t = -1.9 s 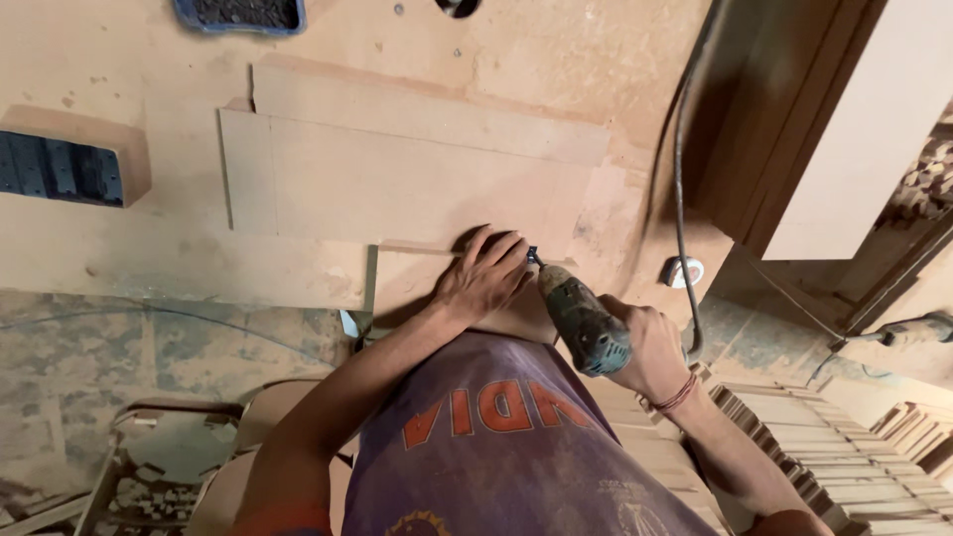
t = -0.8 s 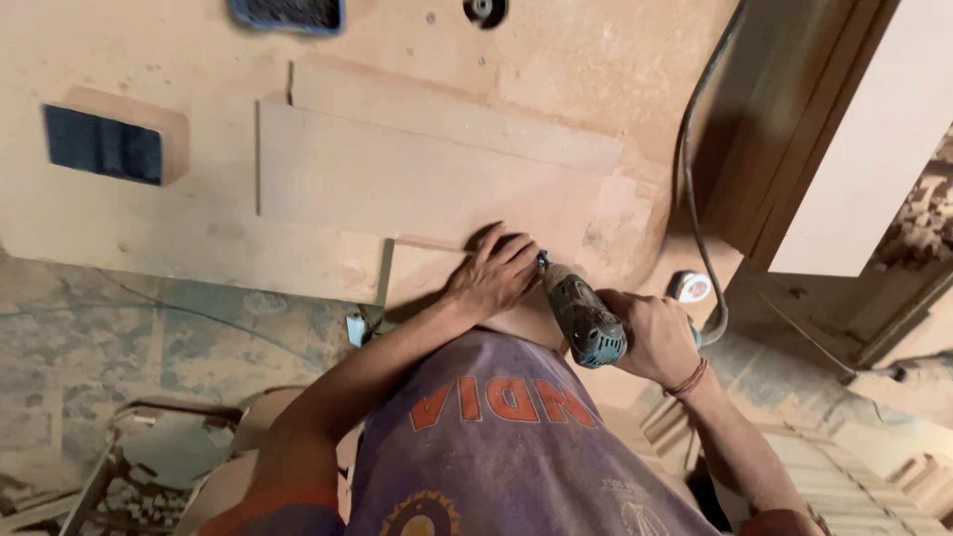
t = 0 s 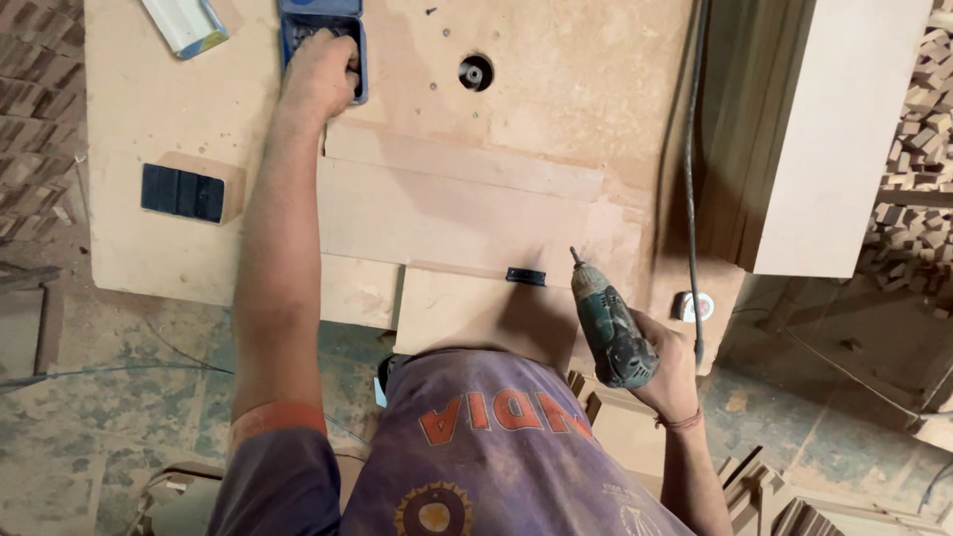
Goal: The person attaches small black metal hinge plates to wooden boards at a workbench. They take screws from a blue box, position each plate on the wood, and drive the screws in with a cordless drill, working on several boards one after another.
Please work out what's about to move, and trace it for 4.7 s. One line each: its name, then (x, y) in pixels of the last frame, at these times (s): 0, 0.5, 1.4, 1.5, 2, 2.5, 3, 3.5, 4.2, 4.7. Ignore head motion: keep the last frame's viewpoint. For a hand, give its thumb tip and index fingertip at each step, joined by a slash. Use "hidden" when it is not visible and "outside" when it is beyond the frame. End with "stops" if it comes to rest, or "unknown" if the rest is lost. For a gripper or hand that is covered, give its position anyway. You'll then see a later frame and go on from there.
teal power drill: (610, 328) (619, 321) (593, 327) (591, 331) (588, 338) (593, 346) (600, 350) (594, 352) (586, 349) (584, 347)
small black screw: hidden hidden hidden hidden (523, 240) (528, 261) (534, 259) (534, 269) (532, 284) (533, 287)
left hand: (360, 73)/(356, 53) (337, 38)/(327, 32) (344, 66)/(353, 79) (398, 119)/(403, 125) (518, 233)/(520, 242) (529, 249)/(522, 262) (493, 275)/(500, 260) (504, 300)/(512, 286) (517, 299)/(512, 285) (517, 299)/(510, 286)
right hand: (613, 345)/(621, 313) (617, 341)/(628, 308) (594, 350)/(601, 311) (589, 353)/(595, 315) (585, 355)/(586, 327) (591, 363)/(592, 340) (599, 364)/(599, 337) (596, 373)/(597, 334) (586, 369)/(590, 335) (588, 366)/(589, 334)

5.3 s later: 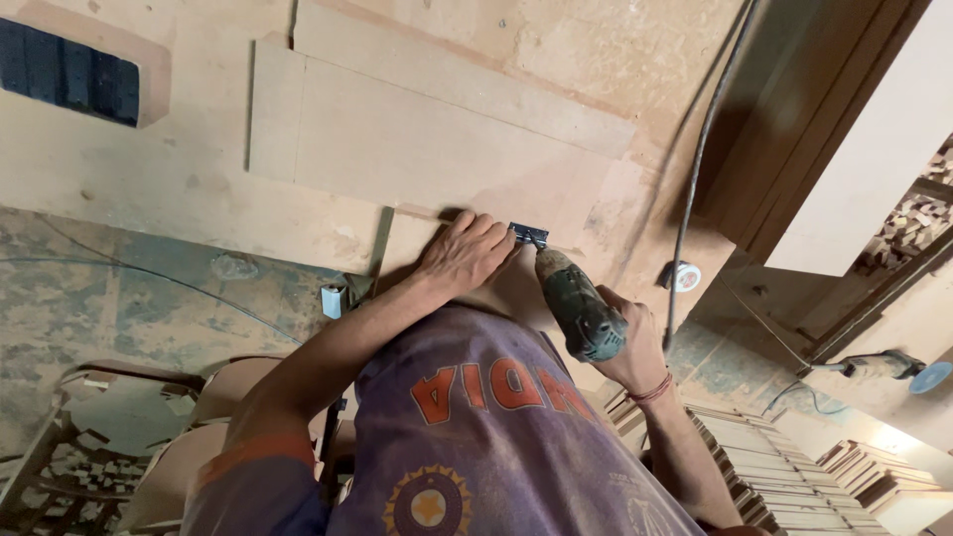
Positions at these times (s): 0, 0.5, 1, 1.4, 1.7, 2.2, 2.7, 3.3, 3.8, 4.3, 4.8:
teal power drill: (578, 305) (571, 298) (571, 294) (580, 303) (608, 310) (588, 320) (580, 319) (574, 320) (576, 323) (564, 318) (567, 311)
small black screw: hidden hidden hidden hidden hidden hidden hidden (509, 216) (519, 221) (516, 235) (520, 239)
left hand: (502, 251)/(508, 236) (503, 250)/(506, 247) (507, 249)/(505, 247) (494, 220)/(493, 205) (462, 182)/(466, 161) (482, 189)/(484, 203) (479, 190)/(484, 190) (502, 207)/(509, 204) (513, 213)/(516, 214) (489, 231)/(483, 247) (503, 259)/(508, 227)
right hand: (574, 331)/(583, 304) (574, 327)/(590, 281) (571, 326)/(591, 277) (584, 329)/(590, 288) (605, 336)/(609, 307) (585, 339)/(585, 315) (577, 337)/(583, 318) (573, 334)/(577, 321) (573, 338)/(579, 315) (565, 336)/(569, 299) (568, 333)/(572, 295)

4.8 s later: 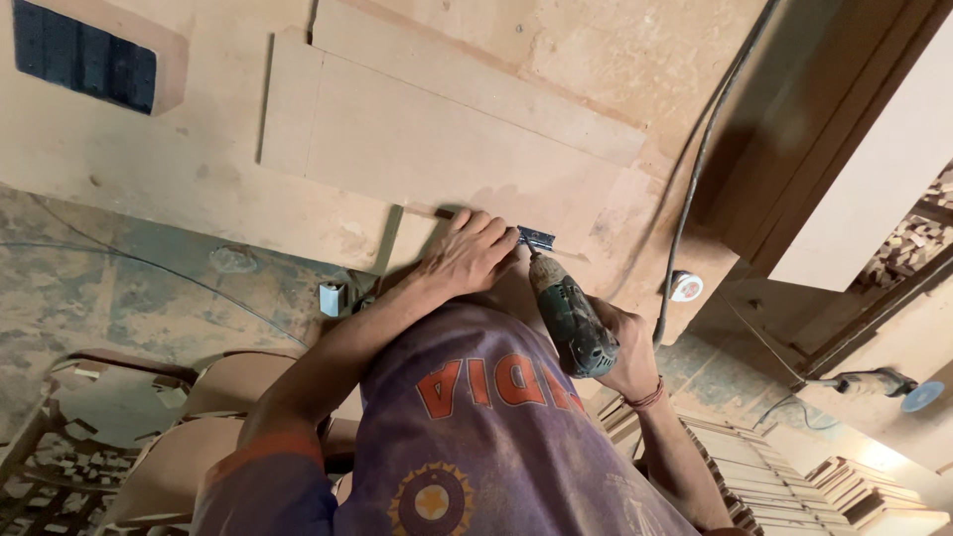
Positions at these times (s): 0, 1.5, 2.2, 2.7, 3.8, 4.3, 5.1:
teal power drill: (570, 316) (573, 303) (564, 294) (563, 292) (650, 213) stops
short wooden board: (479, 272) (479, 272) (479, 272) (479, 272) (482, 266) (360, 245) (383, 249)
wide long wooden board: (439, 138) (439, 138) (439, 138) (439, 138) (439, 138) (439, 138) (480, 154)
small black hinge plate: (535, 238) (535, 238) (535, 238) (535, 238) (535, 238) (535, 238) (557, 248)
left hand: (507, 262)/(514, 230) (518, 263)/(511, 250) (516, 261)/(508, 249) (493, 224)/(500, 199) (482, 239)/(491, 222) (305, 171)/(245, 128) (335, 183)/(310, 163)
right hand: (571, 337)/(575, 300) (590, 344)/(614, 287) (586, 323)/(599, 281) (581, 319)/(582, 272) (591, 251)/(618, 247) (444, 244)/(467, 260) (587, 236)/(602, 236)

